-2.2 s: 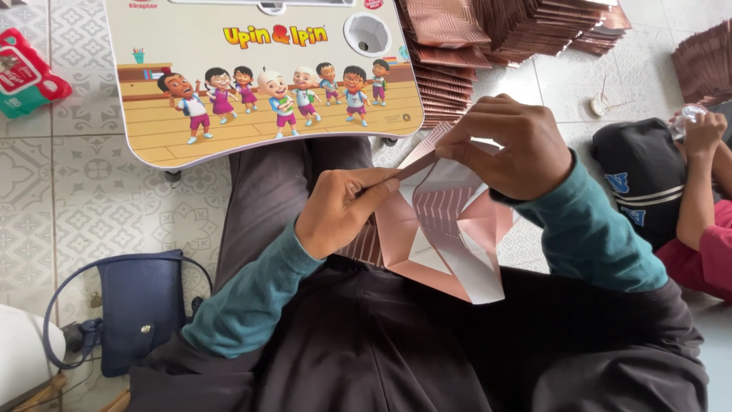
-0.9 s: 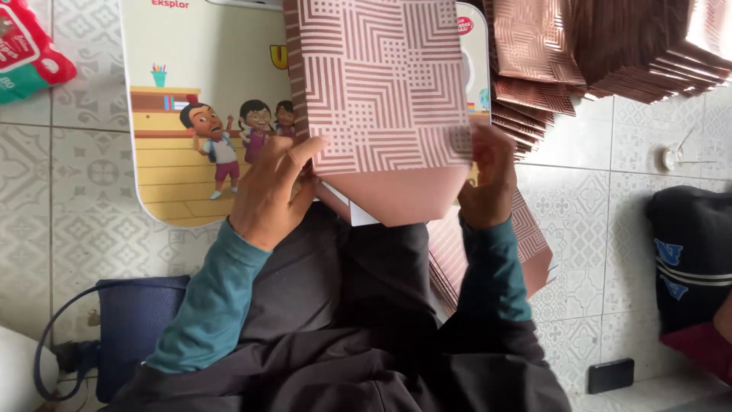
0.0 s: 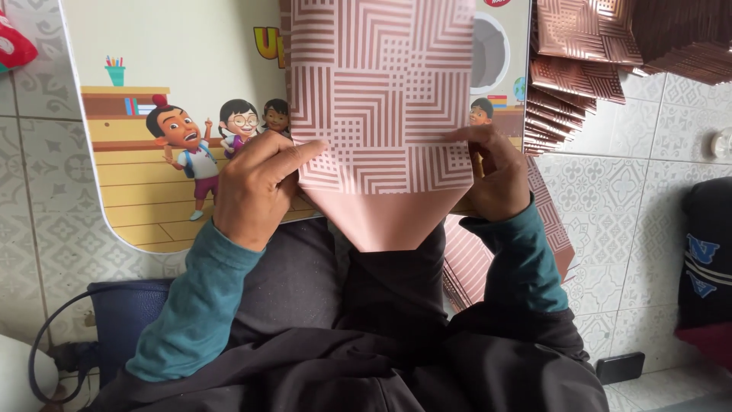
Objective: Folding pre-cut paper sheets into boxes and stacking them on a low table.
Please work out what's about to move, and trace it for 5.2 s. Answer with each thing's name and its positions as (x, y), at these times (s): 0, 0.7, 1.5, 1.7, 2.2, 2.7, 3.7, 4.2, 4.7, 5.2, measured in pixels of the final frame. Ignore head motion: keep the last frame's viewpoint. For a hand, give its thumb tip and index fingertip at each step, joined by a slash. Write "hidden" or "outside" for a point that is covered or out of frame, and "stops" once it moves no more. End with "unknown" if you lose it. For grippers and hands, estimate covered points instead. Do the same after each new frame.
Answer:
rose-gold patterned paper bag: (383, 109) (380, 107) (378, 96) (378, 96) (378, 101) (375, 104) (374, 88) stops
left hand: (300, 151)/(322, 149) (312, 142)/(315, 148) (312, 126)/(297, 135) (320, 132)/(313, 105) (364, 185)/(335, 128) (360, 187)/(356, 136) (339, 151)/(332, 134) (347, 180)/(350, 147) (345, 181)/(346, 144) (333, 211)/(366, 171)
right hand: (439, 160)/(447, 136) (433, 145)/(427, 139) (445, 121)/(448, 117) (437, 126)/(462, 114) (405, 180)/(417, 132) (366, 187)/(365, 149) (444, 142)/(419, 130) (408, 159)/(383, 130) (426, 147)/(434, 113) (415, 236)/(414, 163)

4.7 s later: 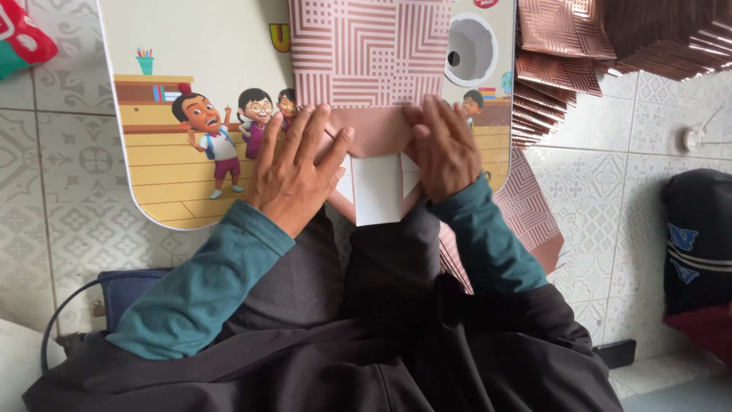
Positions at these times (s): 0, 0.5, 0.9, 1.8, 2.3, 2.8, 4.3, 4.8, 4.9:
rose-gold patterned paper bag: (369, 74) (373, 74) (372, 69) (366, 64) (366, 67) (368, 66) (369, 60) (381, 65) (390, 64)
left hand: (346, 161)/(346, 126) (334, 196)/(366, 151) (355, 187)/(358, 155) (355, 151)/(360, 113) (355, 135)/(368, 121) (359, 129)/(364, 120) (371, 124)/(393, 110) (431, 145)/(434, 104) (409, 132)/(414, 110)
right hand: (419, 128)/(425, 96) (413, 210)/(409, 142) (409, 196)/(415, 166) (411, 143)/(421, 139) (399, 118)/(415, 117) (320, 202)/(320, 173) (442, 174)/(440, 146) (472, 161)/(503, 112) (458, 157)/(493, 111)

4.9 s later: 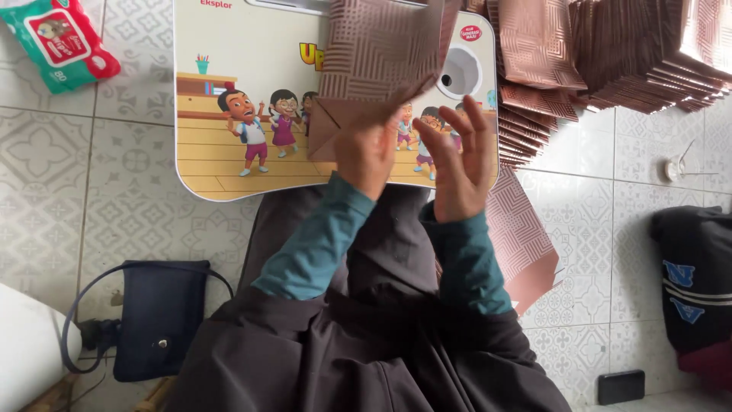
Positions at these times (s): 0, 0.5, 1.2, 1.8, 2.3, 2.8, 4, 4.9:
rose-gold patterned paper bag: (381, 57) (393, 90) (637, 18) (537, 22) (539, 34) (538, 51) stops
rose-gold patterned paper bag: (517, 235) (517, 235) (517, 235) (517, 235) (517, 235) (516, 212) (511, 224) (728, 221)
left hand: (399, 116)/(403, 98) (275, 126)/(264, 106) (526, 39)/outside (482, 85)/(468, 66) (484, 77)/(482, 57) (452, 198)/(455, 165) (449, 207)/(446, 186) (631, 168)/(606, 165)
right hand: (440, 136)/(466, 99) (404, 146)/(402, 137) (644, 24)/(638, 21) (533, 63)/(558, 48) (533, 75)/(557, 66) (513, 232)/(547, 235) (529, 270)/(527, 271) outside

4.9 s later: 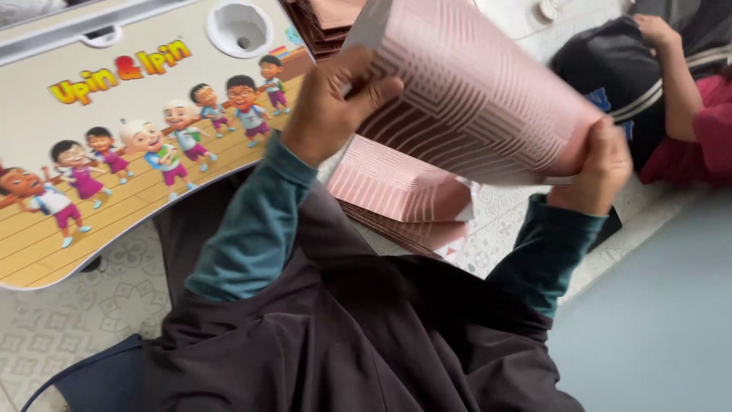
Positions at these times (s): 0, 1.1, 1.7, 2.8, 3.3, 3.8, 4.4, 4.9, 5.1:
rose-gold patterned paper bag: (469, 97) (436, 109) (465, 92) outside (20, 92) (32, 104) (63, 111) (66, 105) (60, 108)
left hand: (399, 87)/(381, 95) (383, 84)/(377, 83) (359, 62)/(349, 62) (108, 154)/(36, 127) (159, 162)/(130, 127) (162, 168)/(135, 130) (142, 180)/(116, 138) (89, 198)/(82, 155) (111, 180)/(105, 147)
right hand: (606, 126)/(592, 130) (433, 216)/(438, 193) (553, 165)/(523, 128) (258, 85)/(261, 42) (206, 144)/(194, 133) (202, 169)/(195, 147) (247, 158)/(240, 139) (223, 158)/(206, 150) (208, 166)/(188, 158)

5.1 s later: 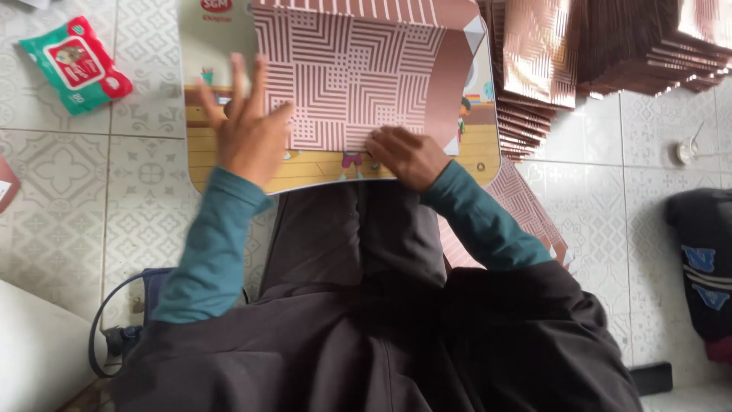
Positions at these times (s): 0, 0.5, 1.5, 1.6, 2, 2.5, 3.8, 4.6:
rose-gold patterned paper bag: (360, 78) (333, 118) (344, 113) (342, 111) (334, 115) (331, 120) (373, 88) (372, 96)
left hand: (289, 128)/(301, 100) (370, 162)/(365, 122) (360, 169)/(356, 134) (358, 169)/(355, 135) (365, 163)/(360, 123) (364, 173)/(361, 131) (332, 100)/(297, 62) (330, 101)/(311, 73)
right hand: (378, 151)/(368, 139) (366, 207)/(365, 194) (230, 57)/(221, 25) (235, 55)/(227, 24) (395, 39)/(393, 19) (324, 26)/(320, 20) (418, 79)/(437, 46) (325, 53)/(305, 21)

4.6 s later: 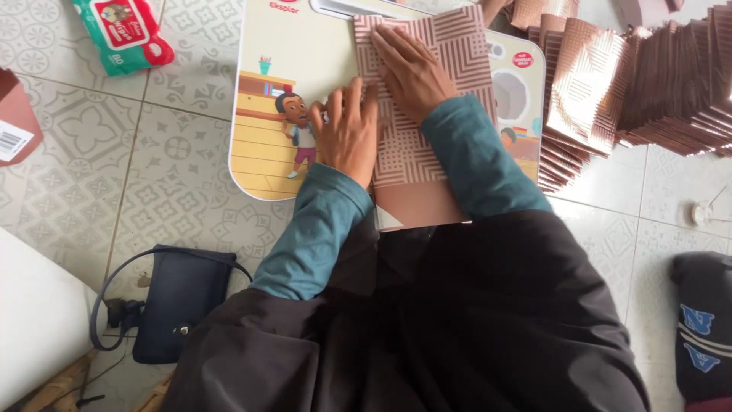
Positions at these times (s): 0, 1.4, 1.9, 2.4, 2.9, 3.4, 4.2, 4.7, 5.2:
rose-gold patterned paper bag: (426, 120) (430, 129) (430, 127) (433, 133) (441, 135) (441, 121) (423, 103) (417, 109) (426, 110)
left hand: (380, 117)/(369, 85) (365, 168)/(374, 115) (375, 153)/(369, 118) (375, 166)/(375, 101) (419, 102)/(414, 74) (418, 92)/(411, 56) (437, 100)/(447, 61) (433, 102)/(447, 63) (435, 97)/(439, 55)
right hand: (386, 67)/(375, 31) (384, 67)/(387, 68) (384, 64)/(387, 58) (392, 106)/(390, 87) (396, 166)/(402, 137) (397, 211)/(410, 185) (446, 119)/(456, 88) (446, 112)/(454, 84) (447, 60)/(453, 33)

